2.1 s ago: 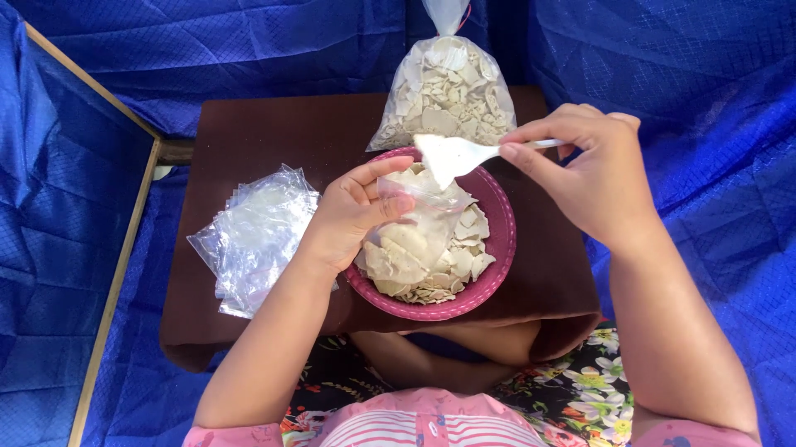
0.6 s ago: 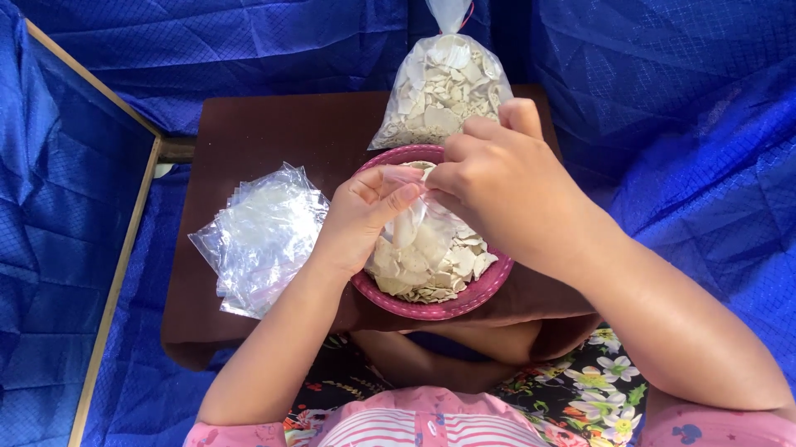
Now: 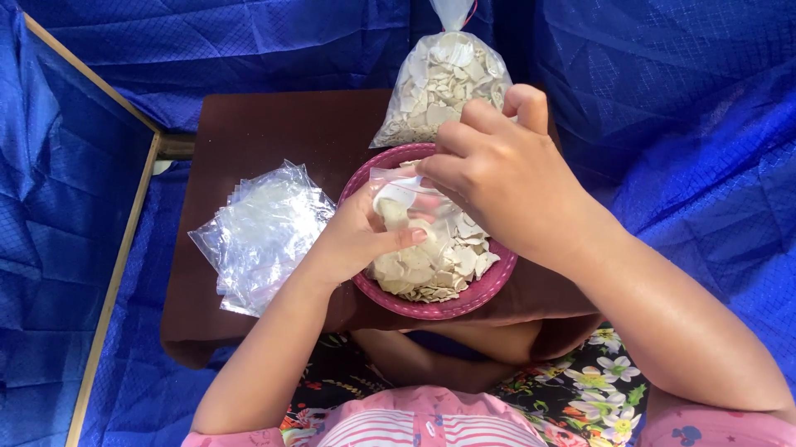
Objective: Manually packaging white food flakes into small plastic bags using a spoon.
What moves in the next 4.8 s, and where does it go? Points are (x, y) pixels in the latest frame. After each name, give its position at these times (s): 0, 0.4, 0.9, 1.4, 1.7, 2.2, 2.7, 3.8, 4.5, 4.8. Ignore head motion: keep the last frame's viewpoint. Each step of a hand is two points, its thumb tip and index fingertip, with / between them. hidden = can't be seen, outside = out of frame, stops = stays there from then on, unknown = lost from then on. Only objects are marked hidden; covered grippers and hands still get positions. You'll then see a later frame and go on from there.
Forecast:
white plastic spoon: (408, 187) (439, 194) (435, 209) (443, 188) (420, 194) (433, 195) (419, 211) (483, 183) (481, 183) (470, 197)
small clear zip bag of flakes: (409, 236) (415, 237) (419, 238) (421, 241) (420, 240) (417, 239) (412, 240) (401, 212) (402, 219) (398, 219)
left hand: (417, 239)/(419, 183) (409, 244)/(425, 174) (418, 254)/(428, 172) (417, 252)/(430, 188) (417, 250)/(432, 185) (409, 242)/(426, 197) (418, 241)/(430, 184) (391, 182)/(401, 185) (395, 185)/(395, 177) (399, 192)/(398, 189)
right hand: (434, 178)/(431, 167) (466, 179)/(462, 174) (454, 197)/(443, 189) (469, 176)/(472, 170) (454, 187)/(446, 174) (472, 195)/(454, 175) (458, 207)/(443, 187) (500, 179)/(502, 177) (499, 183)/(501, 181) (493, 198)/(492, 193)

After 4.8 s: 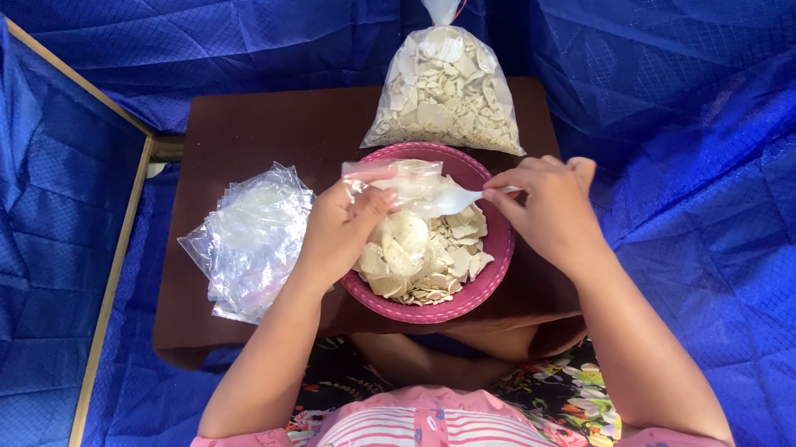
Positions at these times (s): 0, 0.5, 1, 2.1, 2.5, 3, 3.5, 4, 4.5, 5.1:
white plastic spoon: (468, 197) (440, 202) (455, 201) (458, 173) (434, 196) (424, 192) (439, 192) (445, 183) (444, 197) (453, 194)
small clear zip bag of flakes: (396, 221) (387, 218) (382, 224) (406, 230) (406, 234) (405, 239) (407, 240) (409, 242) (407, 244) (417, 248)
left hand: (395, 195)/(395, 191) (379, 193)/(384, 175) (362, 181)/(381, 175) (407, 207)/(406, 177) (411, 207)/(417, 184) (415, 217)/(422, 179) (409, 227)/(417, 171) (388, 267)/(405, 157) (398, 249)/(414, 173) (405, 258)/(409, 186)
right hand: (491, 198)/(490, 194) (453, 200)/(452, 196) (477, 200)/(473, 197) (473, 173)/(475, 169) (454, 197)/(450, 191) (448, 192)/(438, 179) (466, 191)/(460, 181) (469, 179)/(461, 169) (466, 189)/(459, 186) (479, 182)/(471, 179)

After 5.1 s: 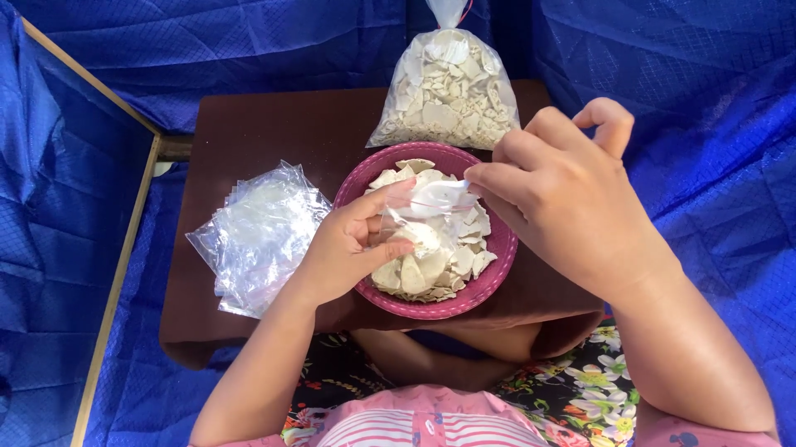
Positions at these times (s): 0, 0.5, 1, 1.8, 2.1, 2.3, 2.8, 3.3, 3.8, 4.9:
white plastic spoon: (455, 191) (454, 207) (440, 208) (452, 213) (440, 206) (438, 224) (492, 152) (495, 174) (491, 225) (465, 245)
small clear zip bag of flakes: (419, 246) (422, 247) (416, 248) (421, 247) (416, 250) (417, 251) (396, 214) (389, 225) (391, 216) (392, 219)
left hand: (407, 256)/(411, 184) (412, 256)/(415, 192) (411, 249)/(410, 192) (405, 256)/(398, 191) (420, 290)/(411, 204) (416, 281)/(406, 230) (374, 228)/(371, 198) (371, 229)/(383, 194) (359, 182)/(379, 176) (362, 178)/(383, 175)
right hand: (482, 180)/(474, 177) (474, 200)/(476, 197) (457, 199)/(466, 195) (467, 201)/(471, 192) (461, 202)/(461, 185) (463, 219)/(457, 202) (517, 152)/(522, 147) (516, 170)/(520, 171) (512, 218)/(515, 212) (484, 245)/(481, 239)

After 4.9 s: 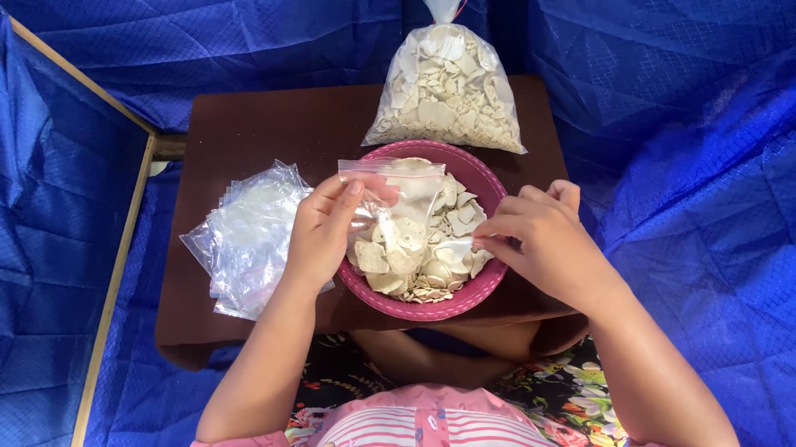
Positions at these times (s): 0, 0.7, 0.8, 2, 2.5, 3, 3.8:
white plastic spoon: (464, 246) (461, 251) (459, 251) (465, 254) (473, 248) (486, 151) (406, 191)
left hand: (360, 179)/(381, 176) (372, 192)/(380, 180) (374, 192)/(382, 179) (378, 189)/(389, 175) (361, 182)/(373, 179) (394, 204)/(386, 158) (392, 190)/(398, 171)
right hand: (483, 245)/(480, 239) (481, 245)/(478, 239) (478, 247)/(476, 244) (479, 247)/(481, 245) (486, 244)/(481, 239) (505, 151)/(508, 139) (422, 185)/(422, 174)

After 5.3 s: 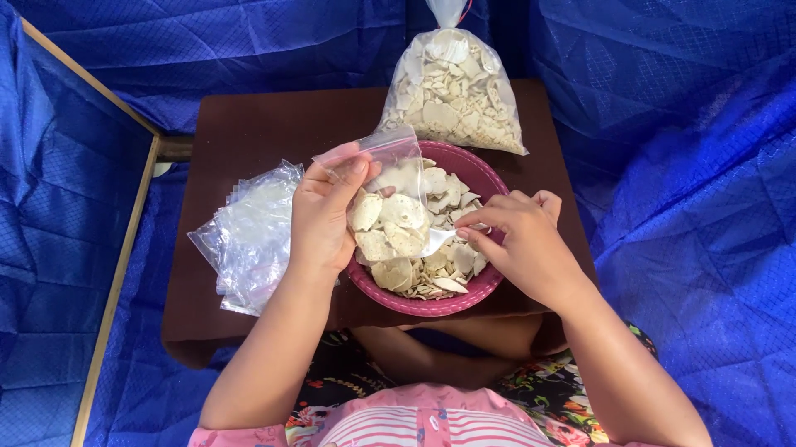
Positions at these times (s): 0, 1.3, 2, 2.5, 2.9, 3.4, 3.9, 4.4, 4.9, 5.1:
white plastic spoon: (445, 235) (486, 214) (483, 243) (475, 252) (472, 248) (471, 246) (477, 247) (484, 253) (482, 235) (481, 228)
small clear zip bag of flakes: (389, 201) (397, 217) (396, 219) (395, 218) (405, 233) (417, 230) (401, 221) (385, 203) (375, 205) (382, 209)
left hand: (359, 166)/(351, 149) (389, 186)/(402, 176) (377, 184)/(399, 180) (377, 183)/(397, 179) (390, 200)/(414, 198) (401, 191)/(422, 185) (378, 181)/(401, 174) (356, 165)/(377, 161) (348, 156)/(366, 153) (362, 160)/(381, 159)
right hand: (463, 234)/(459, 232) (509, 208)/(504, 202) (507, 231)/(498, 238) (496, 247)/(488, 244) (493, 249)/(486, 243) (495, 246)/(487, 241) (496, 244)/(490, 240) (502, 246)/(493, 247) (503, 228)/(495, 224) (500, 223)/(494, 217)

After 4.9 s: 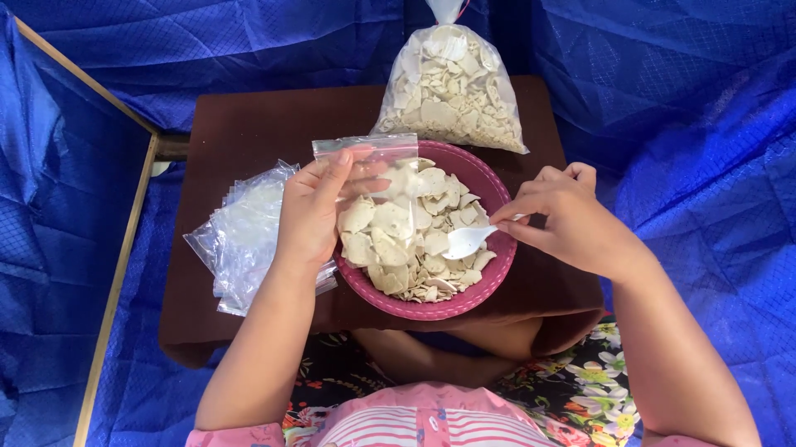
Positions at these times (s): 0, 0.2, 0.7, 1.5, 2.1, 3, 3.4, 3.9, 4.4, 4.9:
white plastic spoon: (481, 233) (480, 226) (482, 222) (457, 155) (445, 174) (441, 181) (457, 167) (475, 259) (467, 263) (449, 274)
small clear zip bag of flakes: (373, 204) (380, 208) (390, 215) (397, 223) (398, 224) (399, 223) (395, 223) (383, 217) stops
left hand: (346, 155)/(364, 152) (360, 159)/(379, 158) (381, 180)/(371, 148) (394, 185)/(395, 154) (389, 180)/(392, 155) (396, 191)/(406, 179) (384, 185)/(393, 173) (373, 177)/(387, 169) (369, 174)/(384, 170) (363, 170)/(381, 168)
right hand: (502, 226)/(494, 222) (500, 221)/(494, 215) (503, 219)/(496, 213) (484, 153)/(472, 148) (477, 172)/(455, 159) (482, 187)/(455, 165) (490, 170)/(472, 162) (499, 258)/(492, 253) (503, 277)/(480, 251) (486, 284)/(478, 265)

